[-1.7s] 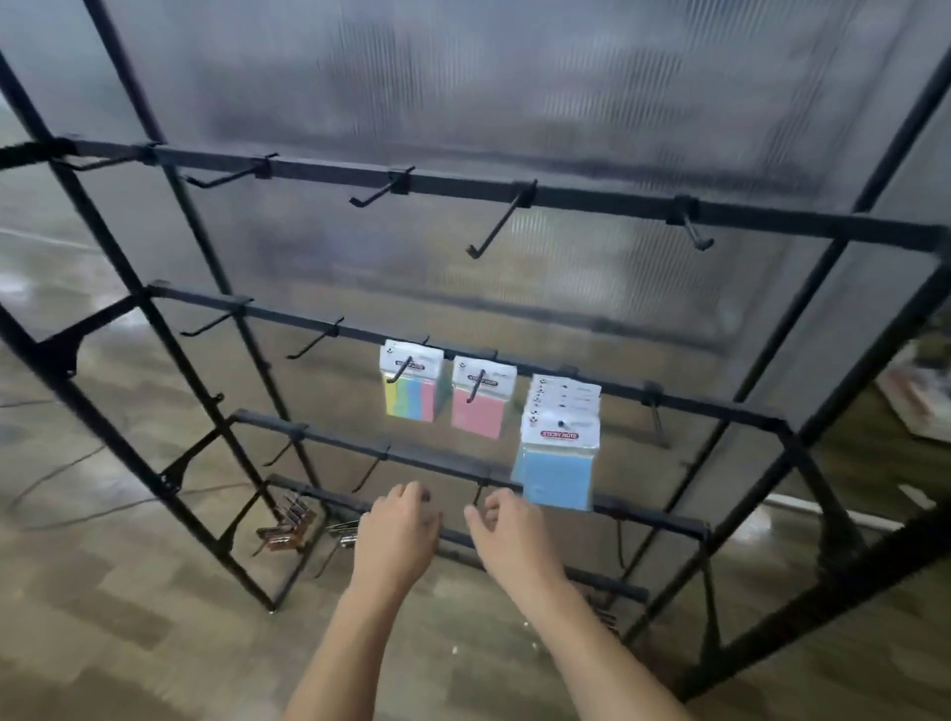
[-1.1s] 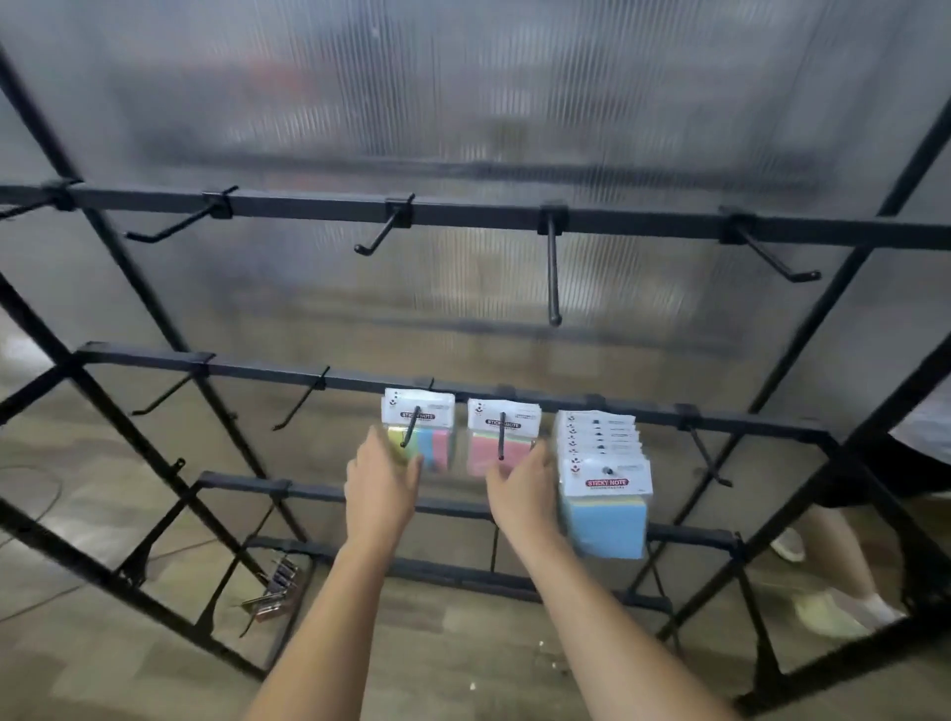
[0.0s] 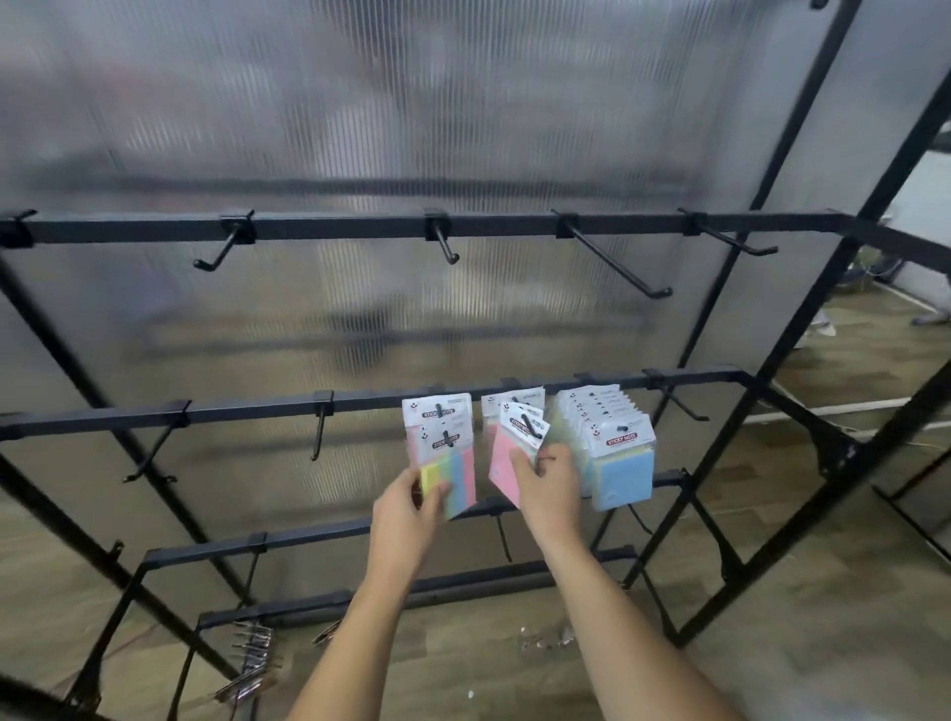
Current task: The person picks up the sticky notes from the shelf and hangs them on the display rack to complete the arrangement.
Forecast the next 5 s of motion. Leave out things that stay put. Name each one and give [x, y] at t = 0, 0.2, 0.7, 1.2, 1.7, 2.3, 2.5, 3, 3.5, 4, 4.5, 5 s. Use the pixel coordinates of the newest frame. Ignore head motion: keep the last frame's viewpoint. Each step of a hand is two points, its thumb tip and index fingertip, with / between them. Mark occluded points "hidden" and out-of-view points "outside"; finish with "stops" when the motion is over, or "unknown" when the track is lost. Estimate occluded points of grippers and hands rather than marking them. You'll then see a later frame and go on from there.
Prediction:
pink sticky note pack: [514, 450] [516, 469] [751, 526] outside outside outside outside outside outside outside outside outside
pink sticky note pack: hidden [503, 449] [733, 495] outside outside outside outside outside outside outside outside outside
rainbow sticky note pack: [444, 468] [453, 487] [681, 541] outside outside outside outside outside outside outside outside outside
rainbow sticky note pack: hidden hidden [650, 504] outside outside outside outside outside outside outside outside outside
left hand: [445, 482]/[439, 480] [449, 500]/[447, 504] [676, 553]/[665, 551] outside outside outside outside outside outside outside outside outside
right hand: [520, 453]/[530, 462] [525, 464]/[539, 465] [757, 535]/[754, 524] outside outside outside outside outside outside outside outside outside

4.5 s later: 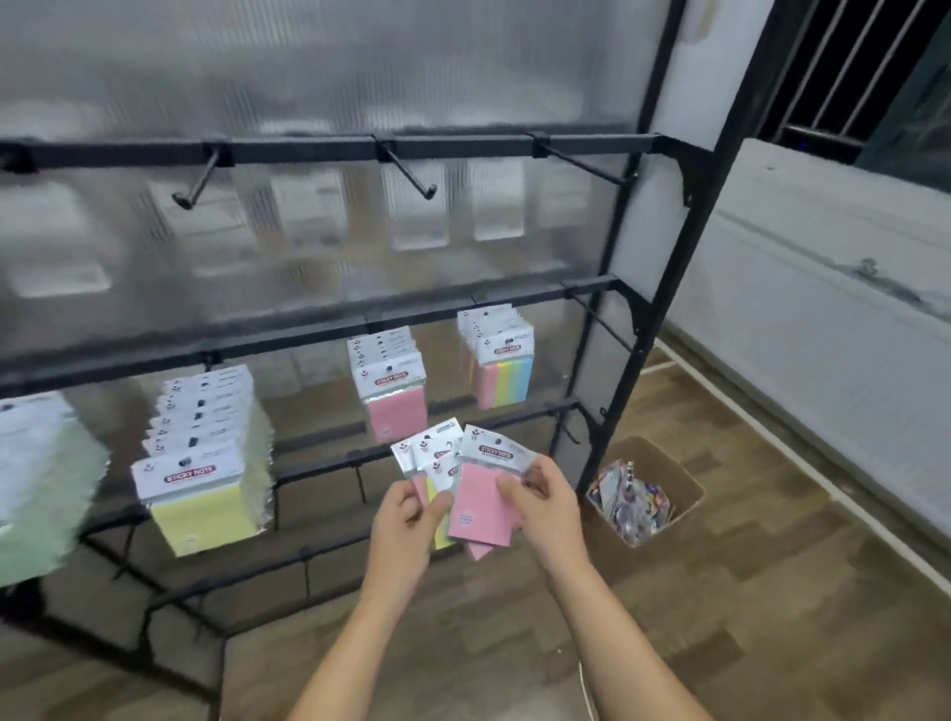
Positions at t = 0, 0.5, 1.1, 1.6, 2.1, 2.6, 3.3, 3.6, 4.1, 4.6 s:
pink sticky note pack: [487, 488] [464, 457] [399, 403] [393, 399] [389, 381] hidden hidden hidden hidden hidden
pink sticky note pack: [453, 491] [406, 520] [376, 497] [372, 479] [380, 460] [392, 406] [392, 396] stops
rainbow sticky note pack: [440, 502] [367, 541] [329, 509] [324, 484] [339, 457] [334, 448] [345, 460] [390, 446] [511, 372] [513, 365]
rainbow sticky note pack: [418, 470] [328, 517] [294, 483] [293, 459] [310, 433] [289, 434] [297, 441] [343, 430] [448, 415] [477, 412]
left hand: [446, 496]/[438, 495] [370, 533]/[363, 550] [332, 500]/[326, 509] [329, 480]/[325, 479] [342, 451]/[336, 457] [318, 449]/[318, 456] [328, 461]/[323, 474] [376, 453]/[368, 453] [439, 421]/[445, 428] [472, 418]/[478, 421]
right hand: [504, 483]/[505, 471] [477, 416]/[471, 428] [407, 359]/[412, 384] [407, 366]/[417, 388] [372, 409]/[379, 419] [402, 360]/[405, 379] [401, 359]/[408, 366] [416, 391]/[420, 409] [530, 333]/[526, 348] [536, 342]/[547, 334]

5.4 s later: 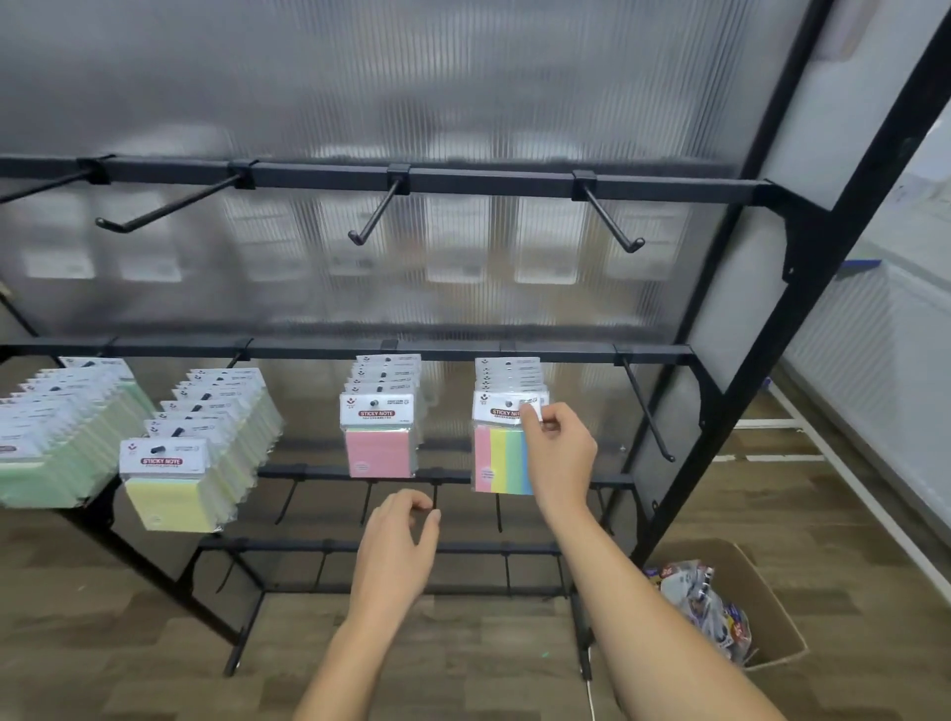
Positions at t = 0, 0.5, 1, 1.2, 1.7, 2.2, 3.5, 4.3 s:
left hand: [434, 513]/[434, 510] [403, 513]/[403, 513] [282, 561]/[282, 558] [66, 646]/[63, 647] outside outside outside outside
right hand: [529, 408]/[531, 431] [529, 406]/[546, 408] [339, 504]/[341, 515] [75, 604]/[92, 610] outside outside outside outside

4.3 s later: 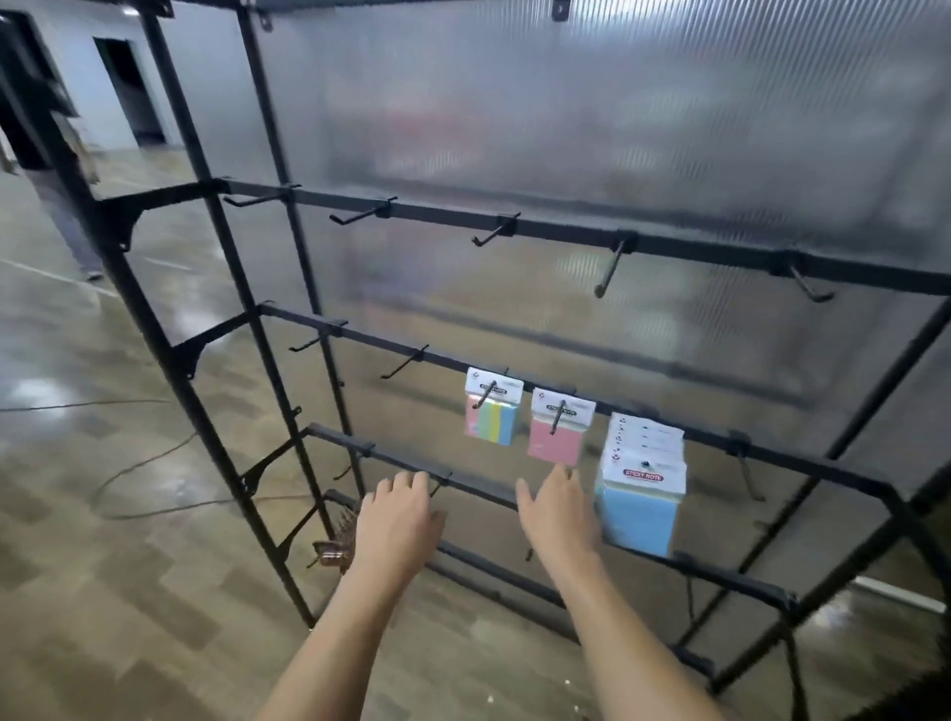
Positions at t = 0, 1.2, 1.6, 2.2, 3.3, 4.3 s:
pink sticky note pack: [557, 428] [553, 427] [548, 431] [521, 461] hidden hidden
pink sticky note pack: hidden hidden hidden [511, 443] outside hidden
rainbow sticky note pack: [492, 407] [491, 406] [488, 411] [462, 435] outside hidden
left hand: [440, 504]/[427, 485] [479, 422]/[466, 421] [482, 428]/[471, 422] [447, 449]/[439, 449] outside unknown
right hand: [526, 476]/[558, 473] [555, 448]/[570, 450] [544, 438]/[563, 447] [525, 467]/[531, 477] unknown

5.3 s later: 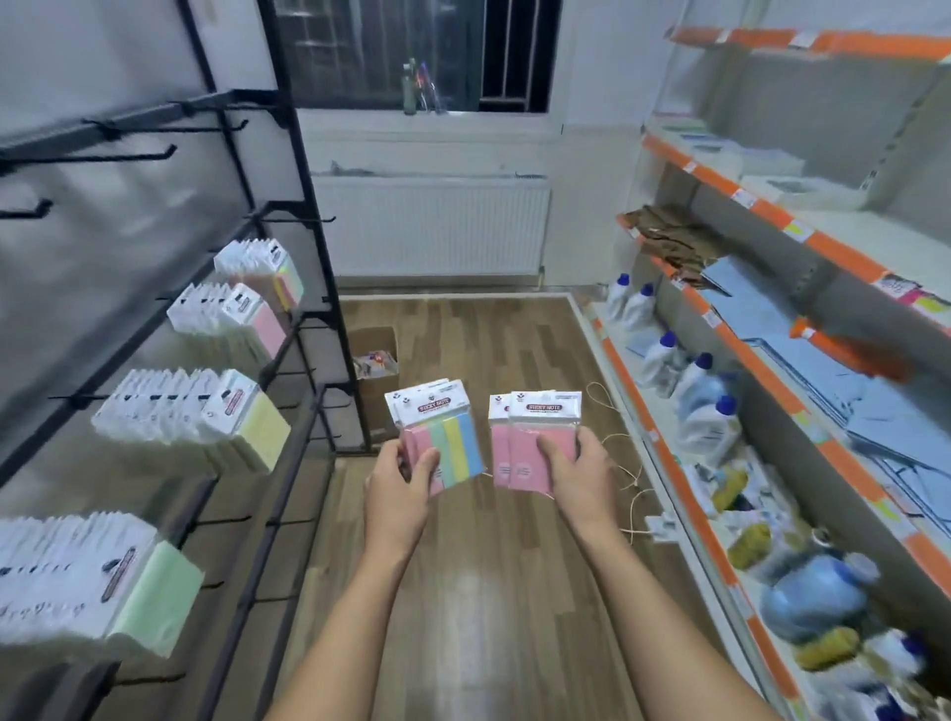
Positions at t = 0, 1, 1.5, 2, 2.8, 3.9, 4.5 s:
pink sticky note pack: [542, 442] [354, 297] [308, 324] [277, 299] [253, 289] hidden hidden
pink sticky note pack: [501, 442] [319, 337] [274, 381] [268, 386] [255, 370] [248, 333] [240, 345]
rainbow sticky note pack: [443, 437] [316, 326] [280, 353] [275, 358] [260, 345] [272, 322] [298, 265]
rainbow sticky note pack: [401, 422] [297, 314] [269, 336] [267, 338] [254, 323] [243, 312] [289, 276]
left hand: [430, 455]/[423, 455] [321, 327]/[316, 327] [303, 344]/[285, 351] [293, 347]/[281, 356] [284, 334]/[268, 344] [272, 330]/[269, 331] [290, 298]/[290, 296]
right hand: [544, 440]/[553, 449] [354, 292]/[354, 296] [302, 319]/[304, 318] [256, 280]/[284, 284] [255, 288]/[260, 296] [251, 281]/[255, 278] [287, 237]/[291, 247]

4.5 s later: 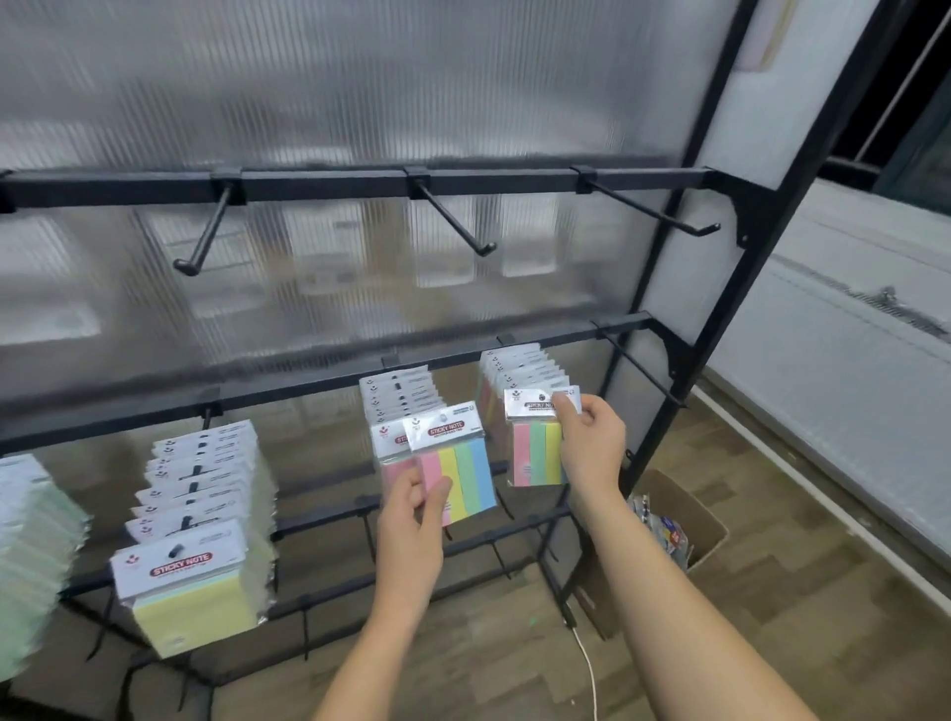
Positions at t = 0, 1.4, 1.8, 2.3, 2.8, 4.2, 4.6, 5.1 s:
rainbow sticky note pack: [453, 465] [556, 424] [556, 426] [554, 426] [554, 428] hidden hidden hidden
left hand: [444, 483]/[450, 479] [459, 497]/[453, 494] [455, 503]/[450, 497] [451, 499]/[443, 492] [337, 628]/[336, 633] unknown
right hand: [563, 395]/[559, 408] [564, 389]/[570, 404] [560, 394]/[562, 404] [554, 387]/[560, 392] [343, 538]/[339, 531] unknown

